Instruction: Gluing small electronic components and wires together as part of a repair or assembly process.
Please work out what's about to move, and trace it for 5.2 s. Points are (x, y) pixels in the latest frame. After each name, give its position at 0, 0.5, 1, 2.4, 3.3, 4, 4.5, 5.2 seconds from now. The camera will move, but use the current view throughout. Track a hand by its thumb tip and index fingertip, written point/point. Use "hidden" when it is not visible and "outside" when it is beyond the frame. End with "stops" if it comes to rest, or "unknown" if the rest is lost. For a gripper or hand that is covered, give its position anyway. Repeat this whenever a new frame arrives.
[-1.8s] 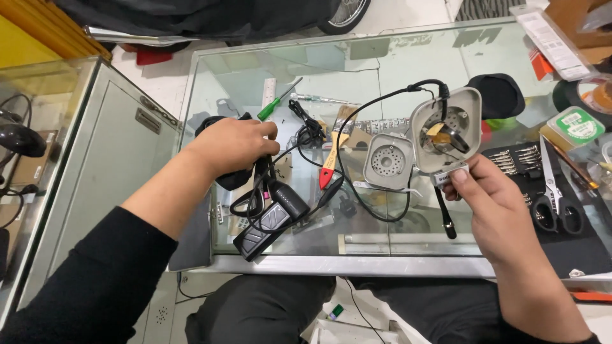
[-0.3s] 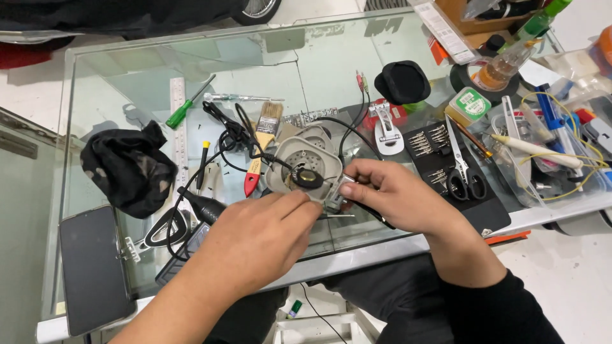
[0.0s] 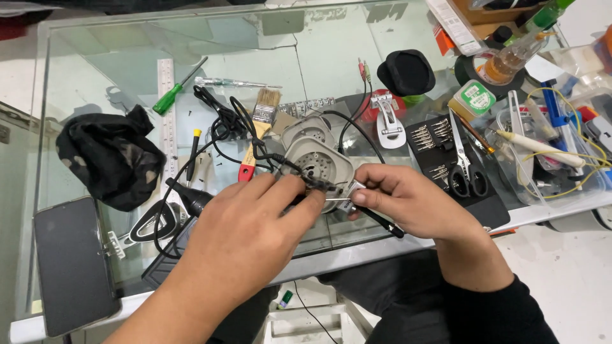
grey headset earcup shell with speaker: (319, 170) (321, 184) (322, 185) (324, 202) (324, 210) (321, 210) (317, 211) (314, 211)
small black screwdriver: (320, 200) (320, 202) (324, 202) (329, 211) (328, 219) (323, 217) (318, 217) (314, 218)
silver labelled hinge cover: (352, 196) (353, 207) (355, 206) (361, 214) (366, 220) (364, 220) (360, 219) (357, 213)
black headset cable: (356, 126) (350, 140) (353, 141) (362, 155) (363, 157) (361, 158) (362, 154) (368, 150)
left hand: (287, 206)/(314, 195) (301, 195)/(309, 200) (300, 194)/(313, 199) (293, 213)/(316, 200) (299, 220)/(309, 216) (308, 221)/(290, 227) (304, 226)/(286, 222) (265, 236)/(278, 226)
right hand: (352, 195)/(353, 201) (355, 204)/(357, 210) (356, 205)/(354, 210) (361, 207)/(358, 213) (367, 216)/(361, 221) (362, 215)/(357, 221) (359, 216)/(352, 220) (355, 214)/(351, 218)

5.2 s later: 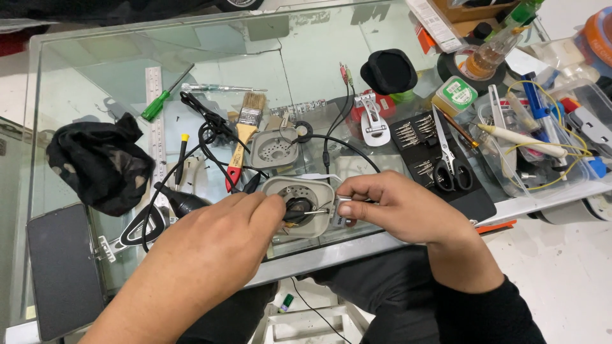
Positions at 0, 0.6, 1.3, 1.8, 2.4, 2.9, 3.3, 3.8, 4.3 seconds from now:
grey headset earcup shell with speaker: (298, 207) (297, 203) (291, 196) (291, 196) (284, 187) (280, 187) (261, 176) (258, 186) (254, 180)
small black screwdriver: (298, 214) (294, 210) (289, 204) (289, 203) (261, 172) (259, 167) (263, 183) (292, 198) (281, 177)
silver labelled hinge cover: (341, 208) (335, 197) (331, 190) (331, 189) (322, 183) (318, 192) (301, 187) (308, 198) (303, 174)
black headset cable: (349, 146) (350, 127) (348, 129) (346, 131) (339, 116) (329, 116) (331, 117) (330, 134) (366, 135)
left hand: (251, 233)/(263, 223) (280, 221)/(259, 222) (281, 218)/(258, 215) (286, 220)/(259, 211) (245, 189)/(246, 172) (245, 185)/(244, 173) (265, 185)/(263, 200) (305, 211)/(298, 213) (302, 183)/(308, 189)
right hand: (339, 209)/(336, 214) (335, 203)/(326, 194) (328, 197)/(326, 191) (330, 195)/(330, 197) (321, 187)/(317, 186) (321, 189)/(314, 195) (305, 187)/(297, 186) (308, 199)/(306, 198) (337, 195)/(334, 206)

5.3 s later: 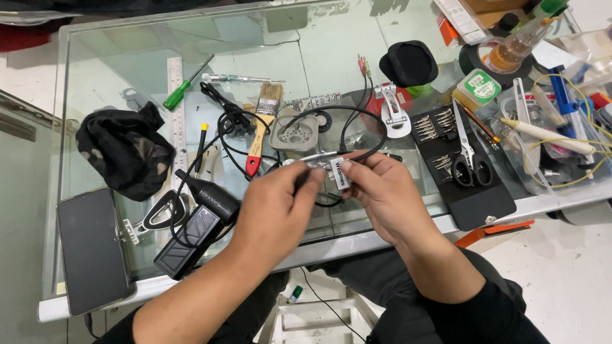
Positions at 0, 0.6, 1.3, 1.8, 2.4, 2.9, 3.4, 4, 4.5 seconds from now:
grey headset earcup shell with speaker: (311, 164) (309, 181) (298, 194) (290, 187) (293, 189) (289, 188) (287, 189) (294, 202) (299, 198)
small black screwdriver: (304, 176) (312, 177) (280, 158) (283, 176) (295, 180) (284, 171) (285, 173) (278, 176) (281, 177)
silver labelled hinge cover: (339, 174) (331, 172) (317, 165) (308, 174) (318, 182) (308, 170) (307, 172) (299, 172) (304, 175)
beige plastic hinge bracket: hidden hidden (324, 182) (324, 182) (329, 182) (326, 182) (329, 180) (327, 191) (332, 193)
black headset cable: (373, 115) (365, 115) (364, 114) (365, 114) (365, 117) (368, 116) (366, 119) (365, 129) (372, 127)
left hand: (316, 177)/(316, 185) (327, 190)/(331, 156) (311, 166)/(316, 156) (303, 191)/(309, 157) (309, 199)/(315, 165) (302, 187)/(306, 153) (302, 190)/(304, 157) (298, 187)/(299, 165) (301, 190)/(299, 171)
right hand: (343, 165)/(340, 159) (352, 155)/(332, 159) (329, 173)/(328, 162) (331, 172)/(320, 164) (338, 166)/(328, 164) (335, 166)/(330, 164) (334, 176)/(322, 162) (334, 188)/(328, 172) (346, 184)/(331, 176)

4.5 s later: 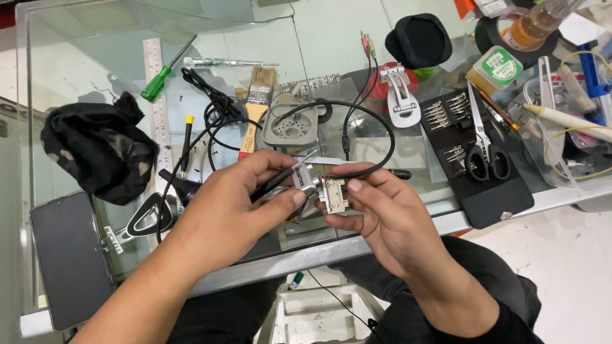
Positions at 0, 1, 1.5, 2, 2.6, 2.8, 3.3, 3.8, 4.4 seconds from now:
grey headset earcup shell with speaker: (298, 203) (285, 202) (286, 198) (286, 205) (292, 195) (290, 196) (298, 202) (301, 210) (297, 210)
small black screwdriver: (277, 180) (208, 230) (196, 329) (231, 261) (240, 166) (245, 174) (267, 182) (277, 182) (300, 190)
silver labelled hinge cover: (303, 177) (233, 220) (225, 316) (253, 263) (268, 161) (273, 171) hidden hidden hidden
beige plastic hinge bracket: (335, 195) (337, 192) (337, 186) (338, 191) (334, 177) (327, 181) (334, 169) (334, 174) (322, 181)
black headset cable: (381, 119) (386, 132) (384, 136) (386, 136) (378, 110) (375, 117) (372, 109) (379, 139) (369, 122)
left hand: (300, 196)/(297, 171) (234, 246)/(219, 210) outside/(205, 297) (248, 294)/(240, 239) (266, 185)/(257, 147) (269, 194)/(264, 156) (272, 190)/(265, 183) (288, 184)/(268, 189) (320, 212)/(311, 150)
right hand: (352, 185)/(334, 175) (348, 192)/(340, 178) (352, 186)/(345, 179) (350, 198)/(343, 185) (344, 184)/(343, 175) (340, 189)/(336, 171) (350, 170)/(346, 161) (345, 177)/(340, 163) (350, 176)/(336, 166)

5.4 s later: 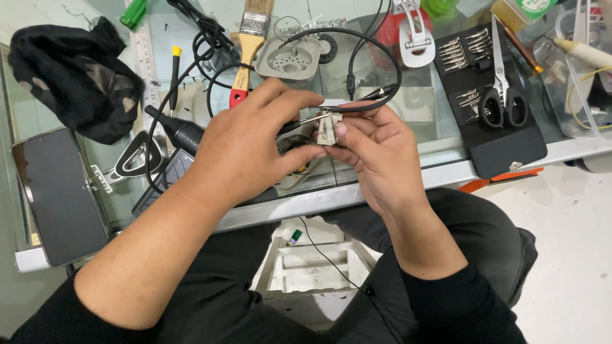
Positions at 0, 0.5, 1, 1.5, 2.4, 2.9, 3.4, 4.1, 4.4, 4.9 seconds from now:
small black screwdriver: (295, 124) (317, 117) (295, 116) (299, 115) (303, 119) (302, 119) (302, 118) (301, 112) (300, 116) (276, 103)
beige plastic hinge bracket: (328, 128) (340, 117) (333, 122) (336, 124) (331, 128) (330, 127) (330, 127) (330, 123) (337, 123) (335, 121)
black headset cable: (387, 53) (395, 40) (387, 48) (386, 50) (390, 47) (389, 48) (388, 52) (392, 49) (395, 54) (388, 55)
left hand: (321, 153)/(318, 101) (335, 143)/(328, 99) (309, 116)/(311, 98) (326, 127)/(320, 122) (321, 139)/(314, 144) (319, 136)/(318, 138) (319, 135)/(317, 140) (314, 128)/(319, 130) (324, 135)/(313, 131) (311, 119)/(305, 106)
right hand: (340, 126)/(343, 108) (353, 118)/(356, 109) (338, 130)/(343, 112) (345, 127)/(344, 115) (346, 125)/(340, 119) (345, 126)/(342, 122) (344, 127)/(341, 124) (337, 137)/(339, 126) (335, 133)/(341, 115) (335, 132)/(368, 80)

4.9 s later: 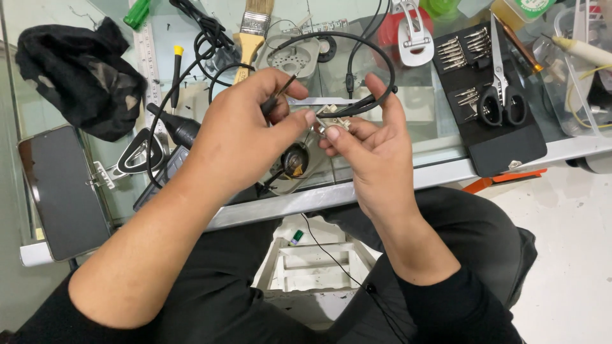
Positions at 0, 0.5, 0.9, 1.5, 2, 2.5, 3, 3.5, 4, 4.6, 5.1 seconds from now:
grey headset earcup shell with speaker: (292, 162) (310, 167) (292, 172) (275, 162) (254, 160) (257, 161) (263, 158) (266, 156) stops
small black screwdriver: (273, 100) (272, 151) (320, 175) (303, 166) (278, 169) (282, 171) (288, 174) (289, 176) (294, 175) (295, 177) (300, 177)
beige plastic hinge bracket: (332, 119) (346, 129) (357, 140) (338, 147) (321, 138) (323, 139) (331, 144) (333, 144) (334, 145) (337, 146) (340, 146)
grey perforated earcup plate: (290, 57) (290, 57) (290, 57) (290, 57) (292, 66) (291, 66) (287, 67) (281, 63) (273, 61) (265, 53) (265, 52)
black headset cable: (383, 54) (412, 30) (430, 47) (404, 90) (367, 74) (379, 62) (374, 64) (380, 62) (371, 63) (364, 74) (368, 74)
left hand: (306, 116)/(301, 104) (301, 144)/(305, 139) (340, 159)/(333, 134) (335, 141)/(336, 138) (306, 138)/(307, 134) (305, 139)/(312, 129) (314, 143)/(323, 133) (320, 145)/(326, 134) (323, 143)/(328, 134) (324, 146)/(328, 135) (328, 145)/(326, 134)
right hand: (330, 130)/(365, 79) (340, 135)/(392, 103) (355, 147)/(444, 89) (356, 166)/(364, 115) (338, 133)/(332, 123) (359, 137)/(354, 131) (366, 134)/(362, 131) (368, 134)/(363, 132) (352, 139)/(334, 128) (349, 137)/(348, 143) (345, 135)/(345, 140)

